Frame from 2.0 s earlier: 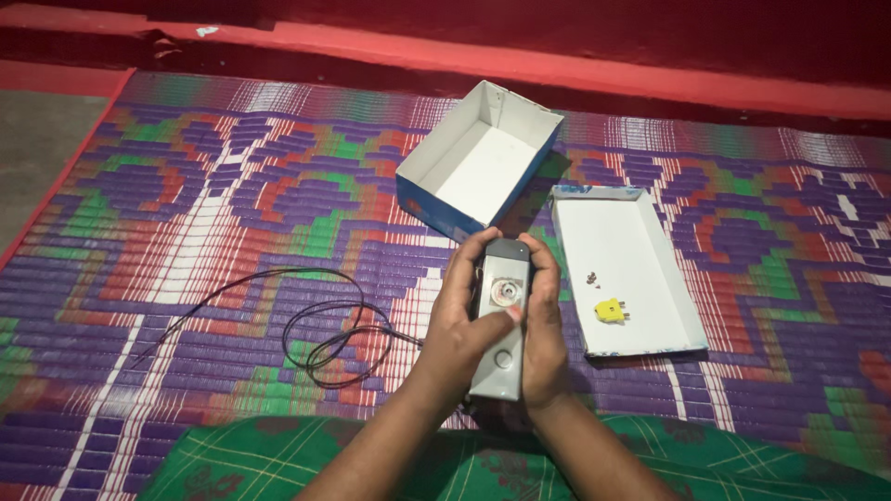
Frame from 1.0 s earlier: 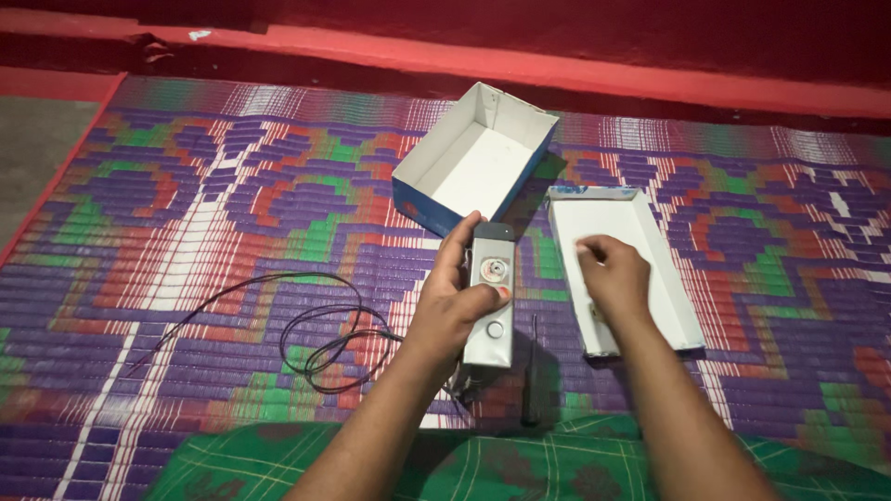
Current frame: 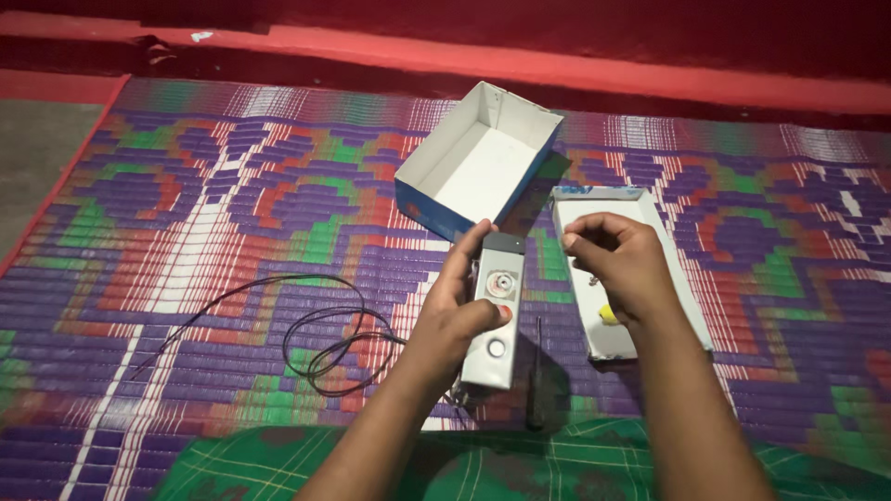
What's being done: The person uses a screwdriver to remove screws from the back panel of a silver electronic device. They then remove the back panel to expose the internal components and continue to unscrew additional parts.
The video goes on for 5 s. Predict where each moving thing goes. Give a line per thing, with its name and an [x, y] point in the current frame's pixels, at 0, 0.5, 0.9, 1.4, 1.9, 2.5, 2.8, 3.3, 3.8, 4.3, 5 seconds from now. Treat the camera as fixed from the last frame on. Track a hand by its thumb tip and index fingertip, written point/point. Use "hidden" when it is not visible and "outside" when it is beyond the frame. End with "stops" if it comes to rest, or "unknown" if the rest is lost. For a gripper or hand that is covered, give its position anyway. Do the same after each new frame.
silver electronic device with black cord: [494, 315] [501, 312] [493, 310] [487, 310] [504, 311] [512, 314] [507, 312] [417, 310] [411, 319] [448, 327] [461, 328]
small metal screw: [567, 239] [522, 265] [522, 266] [522, 266] [522, 266] [526, 277] [534, 267] hidden hidden hidden hidden
left hand: [498, 312]/[489, 227] [518, 386]/[487, 217] [486, 394]/[491, 212] [479, 387]/[473, 206] [507, 388]/[502, 205] [516, 394]/[516, 208] [509, 388]/[508, 201] [370, 310]/[374, 205] [371, 283]/[367, 260] [383, 302]/[402, 261] [391, 288]/[409, 263]
right hand: [567, 244]/[567, 236] [529, 275]/[524, 262] [525, 251]/[528, 251] [520, 260]/[526, 263] [533, 270]/[529, 252] [543, 287]/[533, 272] [540, 269]/[538, 259] [511, 271]/[509, 269] [514, 278]/[505, 275] [535, 269]/[535, 273] [550, 265]/[545, 270]

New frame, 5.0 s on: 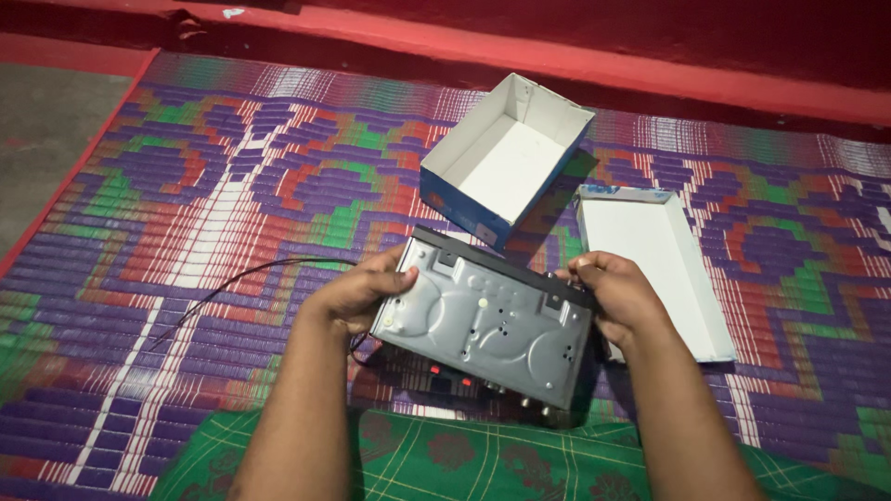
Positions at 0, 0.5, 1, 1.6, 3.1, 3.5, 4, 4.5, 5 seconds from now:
silver electronic device with black cord: [483, 320] [485, 310] [494, 288] [494, 296] [461, 309] [457, 300] stops
left hand: [416, 275]/[434, 251] [404, 249]/[428, 257] [391, 233]/[421, 252] [390, 242]/[416, 265] [488, 327]/[505, 301] [492, 323]/[505, 286] [502, 322]/[520, 276] [518, 312]/[557, 307] [528, 333]/[518, 273]
right hand: [577, 262]/[571, 267] [593, 249]/[584, 251] [591, 246]/[587, 248] [577, 280]/[571, 279] [560, 280]/[553, 287] [571, 308]/[562, 302] [565, 306]/[566, 293] [564, 299]/[560, 287] [567, 304]/[562, 294]

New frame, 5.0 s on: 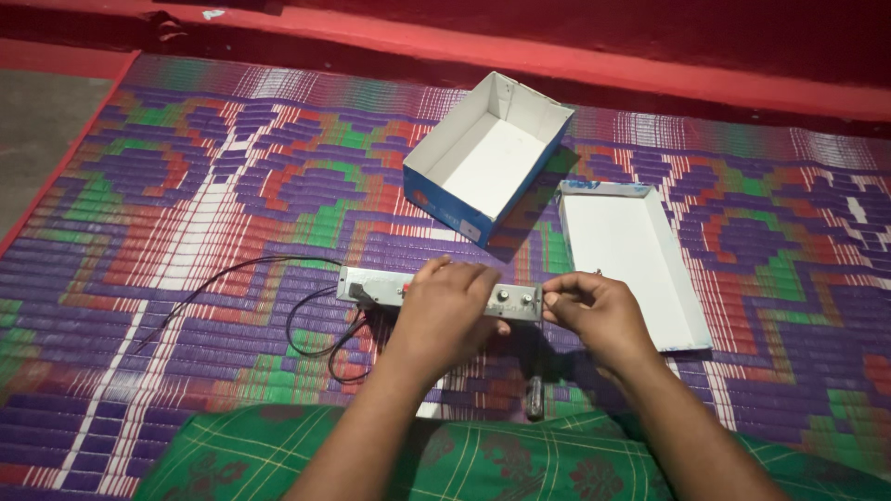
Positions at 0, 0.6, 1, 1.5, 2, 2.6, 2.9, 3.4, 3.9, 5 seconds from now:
left hand: [510, 329]/[498, 272] [505, 330]/[493, 283] [503, 323]/[528, 301] [496, 320]/[528, 305] [493, 321]/[528, 302] [497, 313]/[529, 302] [491, 314]/[531, 303] [500, 319]/[528, 296] [509, 320]/[517, 277] [511, 316]/[517, 273]

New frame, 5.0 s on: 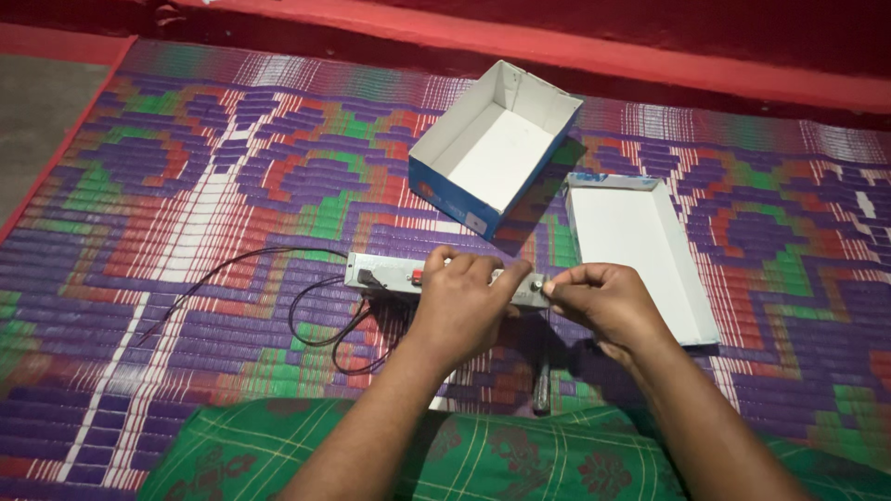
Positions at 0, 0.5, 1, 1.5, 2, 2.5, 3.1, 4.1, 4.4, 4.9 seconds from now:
dark-handled screwdriver: [543, 369] [543, 369] [533, 360] [610, 283] [657, 235] [642, 229] [643, 229] [643, 223] [643, 225] [634, 230]
left hand: [518, 309]/[524, 265] [514, 307]/[527, 263] [508, 294]/[523, 249] [504, 287]/[519, 249] [507, 292]/[515, 255] [509, 296]/[518, 256] [513, 296]/[520, 256] [561, 284]/[546, 279] [556, 303]/[549, 262] [542, 304]/[541, 252]
right hand: [551, 288]/[552, 289] [555, 333]/[547, 322] [544, 333]/[544, 322] [604, 280]/[594, 257] [605, 242]/[616, 227] [596, 245]/[716, 180] [588, 245]/[690, 181] [580, 248]/[640, 198] [623, 223]/[644, 182] [636, 216]/[647, 180]

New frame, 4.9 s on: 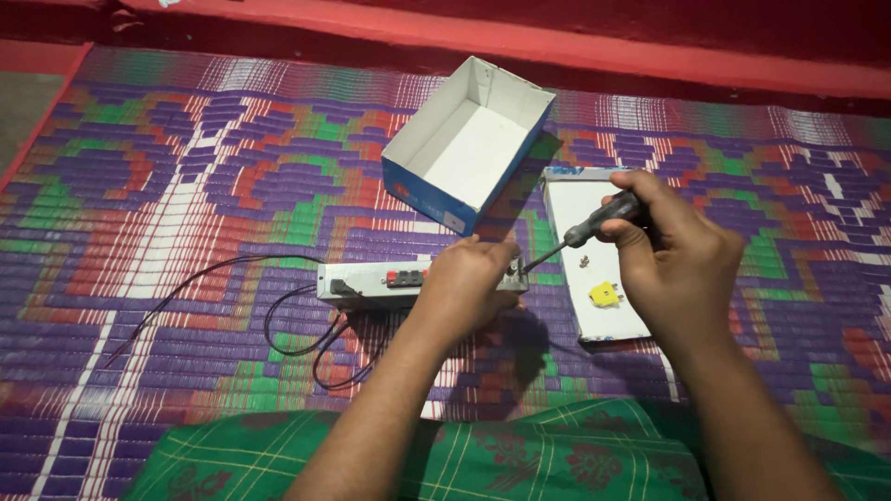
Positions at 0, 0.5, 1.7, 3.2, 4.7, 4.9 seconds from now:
dark-handled screwdriver: [582, 234] [567, 237] [564, 245] [559, 248] [569, 256] [571, 255]
left hand: [519, 303]/[516, 250] [528, 301]/[517, 254] [532, 282]/[521, 265] [526, 318]/[515, 272] [513, 313]/[518, 265] [509, 312]/[516, 265]
right hand: [606, 211]/[614, 175] [573, 229]/[579, 191] [577, 244]/[580, 210] [571, 236]/[574, 205] [566, 252]/[592, 220] [569, 237]/[612, 235]

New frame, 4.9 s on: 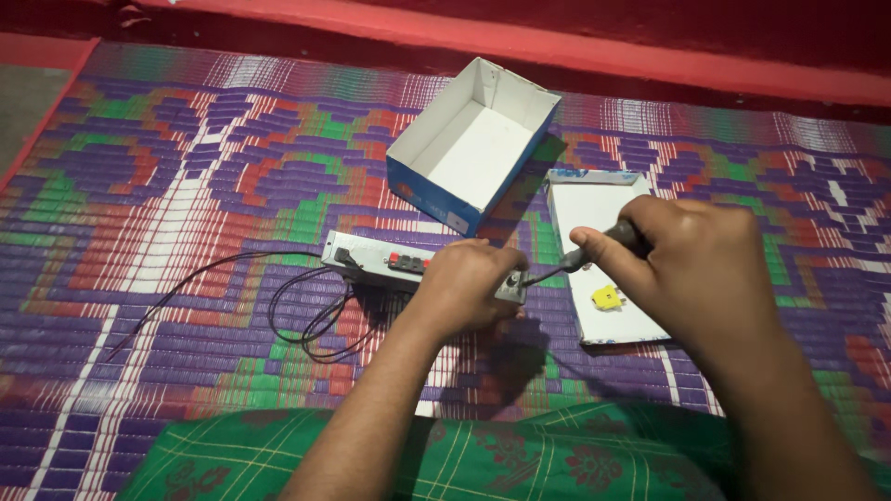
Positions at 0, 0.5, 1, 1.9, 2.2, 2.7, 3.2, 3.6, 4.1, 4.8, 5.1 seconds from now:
silver electronic device with black cord: [423, 269] [423, 268] [422, 266] [420, 269] [421, 268] [421, 274] [421, 275] [423, 279] [432, 300] [426, 308] [427, 310]
dark-handled screwdriver: [579, 257] [578, 261] [576, 262] [566, 265] [564, 276] [557, 289] [574, 299] [582, 321] [589, 342] [575, 328] [573, 324]
left hand: [514, 313]/[522, 267] [516, 314]/[518, 265] [516, 313]/[517, 266] [537, 296]/[530, 274] [514, 315]/[516, 263] [510, 315]/[514, 265] [515, 311]/[516, 257] [511, 316]/[513, 248] [460, 299]/[475, 282] [458, 316]/[464, 281] [461, 315]/[468, 278]
right hand: [577, 239]/[620, 238] [584, 270]/[579, 246] [624, 273]/[579, 251] [576, 268]/[565, 250] [570, 288]/[570, 272] [597, 300]/[575, 284] [575, 302]/[612, 325] [583, 333]/[590, 317] [583, 355]/[585, 326] [577, 352]/[569, 317] [577, 352]/[567, 313]

